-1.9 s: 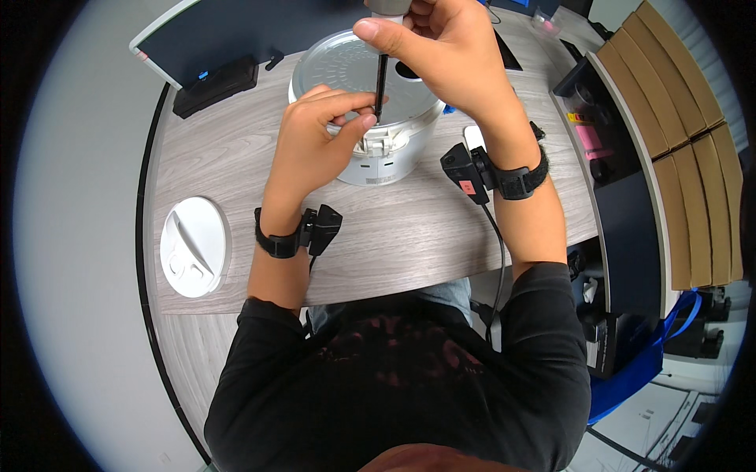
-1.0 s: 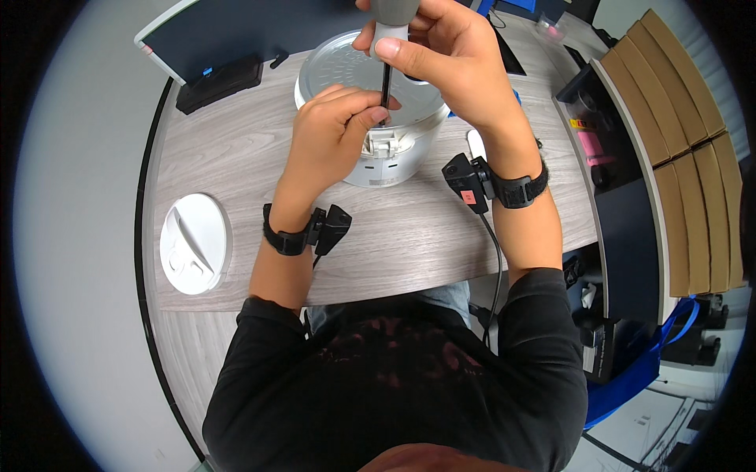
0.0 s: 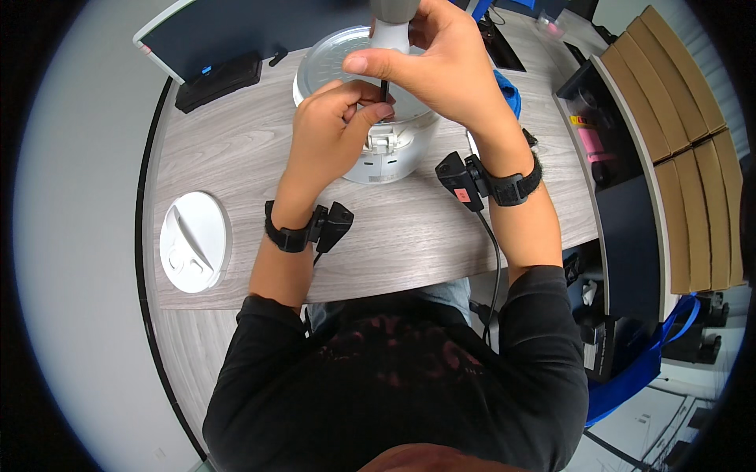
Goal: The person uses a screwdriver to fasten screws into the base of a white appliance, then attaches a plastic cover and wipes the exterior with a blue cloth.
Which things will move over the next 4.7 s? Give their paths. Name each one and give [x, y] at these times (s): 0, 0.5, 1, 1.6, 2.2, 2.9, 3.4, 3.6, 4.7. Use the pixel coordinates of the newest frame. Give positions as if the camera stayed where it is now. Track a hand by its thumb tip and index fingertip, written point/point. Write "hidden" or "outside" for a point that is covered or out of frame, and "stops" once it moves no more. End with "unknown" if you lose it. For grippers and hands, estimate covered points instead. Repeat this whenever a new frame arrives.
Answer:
white rice cooker body: [373, 104] [373, 104] [373, 104] [368, 103] [385, 103] [385, 108] [399, 104] [404, 101] [394, 104]
gray-handled screwdriver: [390, 35] [390, 29] [405, 25] [448, 58] [388, 102] [442, 90] [510, 87] [534, 104] [568, 169]
left hand: [387, 109]/[388, 100] [382, 103]/[395, 105] [379, 104]/[395, 100] [322, 118]/[324, 72] [375, 136]/[367, 110] [370, 151]/[360, 117] [419, 152]/[404, 122] [437, 157]/[426, 133] [496, 179]/[492, 179]
right hand: [349, 47]/[358, 15] [374, 50]/[376, 29] [380, 37]/[385, 8] [414, 95]/[409, 75] [374, 145]/[374, 110] [413, 127]/[415, 109] [480, 103]/[477, 90] [507, 113]/[506, 105] [549, 171]/[548, 173]

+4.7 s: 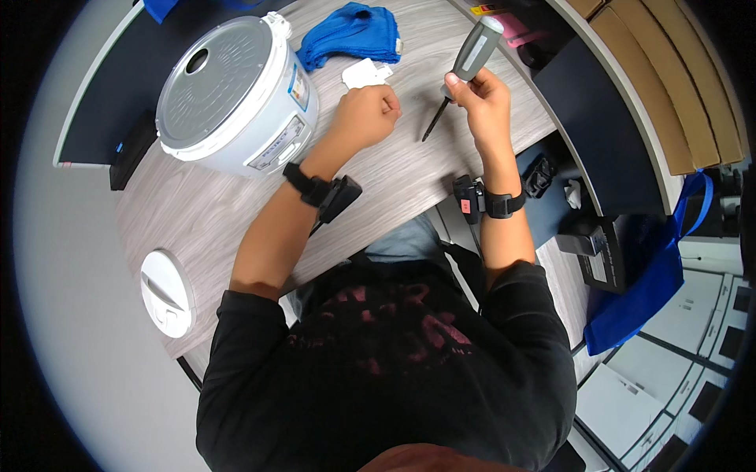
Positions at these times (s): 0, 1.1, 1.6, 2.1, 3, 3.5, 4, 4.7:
gray-handled screwdriver: [468, 64] [272, 71] [175, 55] [160, 40] [152, 48] [149, 54] [148, 61] [154, 59]
left hand: [396, 112]/[394, 113] [298, 180]/[294, 160] [252, 154]/[241, 131] [231, 123]/[216, 103] [223, 114]/[214, 101] [224, 108]/[222, 103] [215, 108]/[218, 98] [203, 110]/[221, 103]
right hand: [443, 76]/[446, 79] [260, 107]/[257, 93] [156, 85]/[173, 63] [150, 64]/[152, 48] [139, 92]/[176, 58] [138, 88]/[142, 48] [148, 98]/[142, 64] [154, 88]/[148, 55]

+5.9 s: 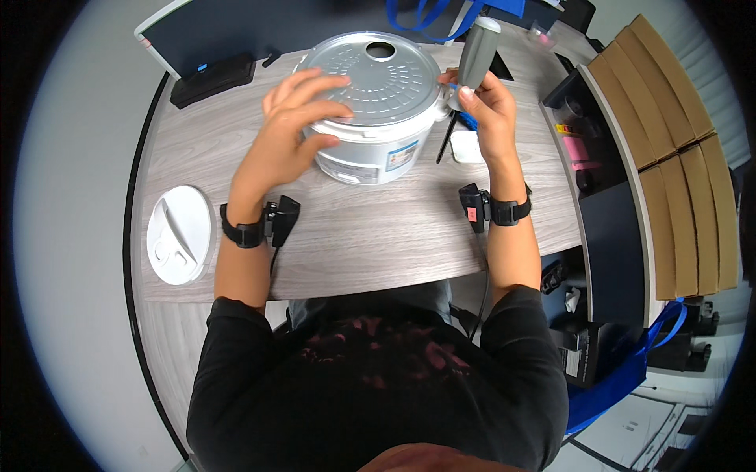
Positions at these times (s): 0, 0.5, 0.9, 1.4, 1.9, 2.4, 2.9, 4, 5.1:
white rice cooker body: [371, 106] [351, 108] [352, 102] [349, 96] stops
gray-handled screwdriver: [472, 71] [431, 76] [424, 85] [422, 105] [413, 130] stops
small white plastic cover: [467, 146] [467, 146] [467, 146] [467, 146] [467, 146] [476, 149] [483, 152] [377, 166] [335, 142]
left hand: [336, 140]/[349, 122] [346, 142]/[353, 110] [335, 139]/[342, 106] [306, 110]/[311, 89] [364, 147]/[369, 143] [417, 179]/[420, 170] [445, 182]/[448, 168] [377, 172]/[372, 161] [323, 159]/[326, 147]
right hand: [458, 89]/[448, 71] [421, 98]/[411, 85] [416, 112]/[405, 91] [414, 108]/[422, 119] [404, 123]/[417, 120] [422, 138]/[429, 126] [478, 163]/[471, 154] [407, 165]/[403, 143] [380, 153]/[377, 147]

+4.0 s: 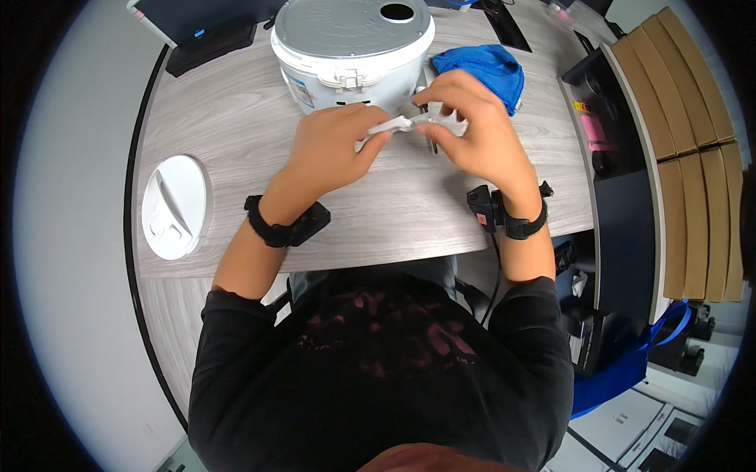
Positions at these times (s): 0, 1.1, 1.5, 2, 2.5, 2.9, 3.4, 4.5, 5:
small white plastic cover: [395, 124] [340, 98] [342, 89] [344, 85] [338, 80] [340, 82] [344, 83] [354, 97] [351, 99]
left hand: [386, 137]/[381, 124] [328, 122]/[330, 109] [332, 118]/[320, 86] [341, 109]/[336, 67] [344, 103]/[340, 55] [349, 104]/[344, 58] [350, 103]/[344, 60] [329, 99]/[334, 57] [320, 99]/[326, 43]
right hand: [421, 130]/[418, 106] [391, 116]/[388, 109] [385, 108]/[388, 100] [389, 106]/[396, 100] [364, 101]/[367, 43] [361, 106]/[367, 53] [362, 99]/[368, 56] [381, 95]/[364, 53] [383, 98]/[355, 42]

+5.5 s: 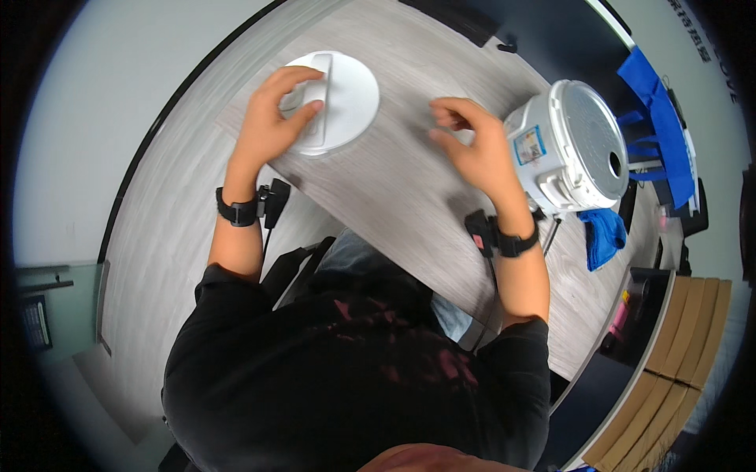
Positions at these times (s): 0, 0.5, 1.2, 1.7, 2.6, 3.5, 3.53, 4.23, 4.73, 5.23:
round white lid: [326, 103] [328, 104] [370, 88] [404, 137] [581, 98] [595, 130] [593, 129] [587, 132] stops
left hand: [319, 104]/[320, 73] [299, 129]/[275, 98] [319, 102]/[309, 55] [355, 114]/[375, 62] [516, 159]/[491, 35] [560, 132]/[561, 52] [559, 131]/[560, 53] [549, 125]/[555, 56] [573, 116]/[558, 60] [574, 117]/[558, 63]
right hand: [433, 137]/[433, 105] [362, 115]/[380, 81] [421, 107]/[450, 79] [445, 118]/[452, 83] [619, 164]/[628, 151] [632, 179]/[638, 168] [630, 180]/[637, 169] [616, 179]/[633, 173] [613, 180]/[632, 173] [620, 173]/[631, 167]

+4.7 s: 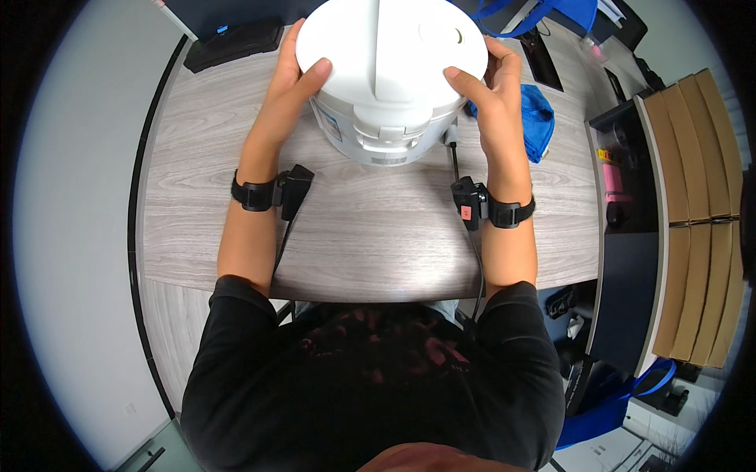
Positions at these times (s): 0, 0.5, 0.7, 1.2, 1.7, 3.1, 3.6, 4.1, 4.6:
gray-handled screwdriver: [451, 137] [451, 137] [451, 137] [451, 137] [451, 137] [451, 137] [451, 137] [451, 124] [456, 117]
left hand: [325, 66]/[303, 21] [335, 61]/[307, 23] [330, 50]/[308, 17] [356, 31]/outside [357, 33]/outside [386, 137]/[381, 111] [393, 132]/[391, 99] [400, 132]/[416, 97] [412, 127]/[428, 100]
right hand: [443, 71]/[482, 38] [446, 56]/[474, 35] [443, 58]/[473, 37] [442, 63]/[468, 32] [443, 64]/[467, 33] [447, 59]/[461, 32] [470, 55]/[466, 41] [446, 120]/[461, 90] [452, 120]/[470, 76]

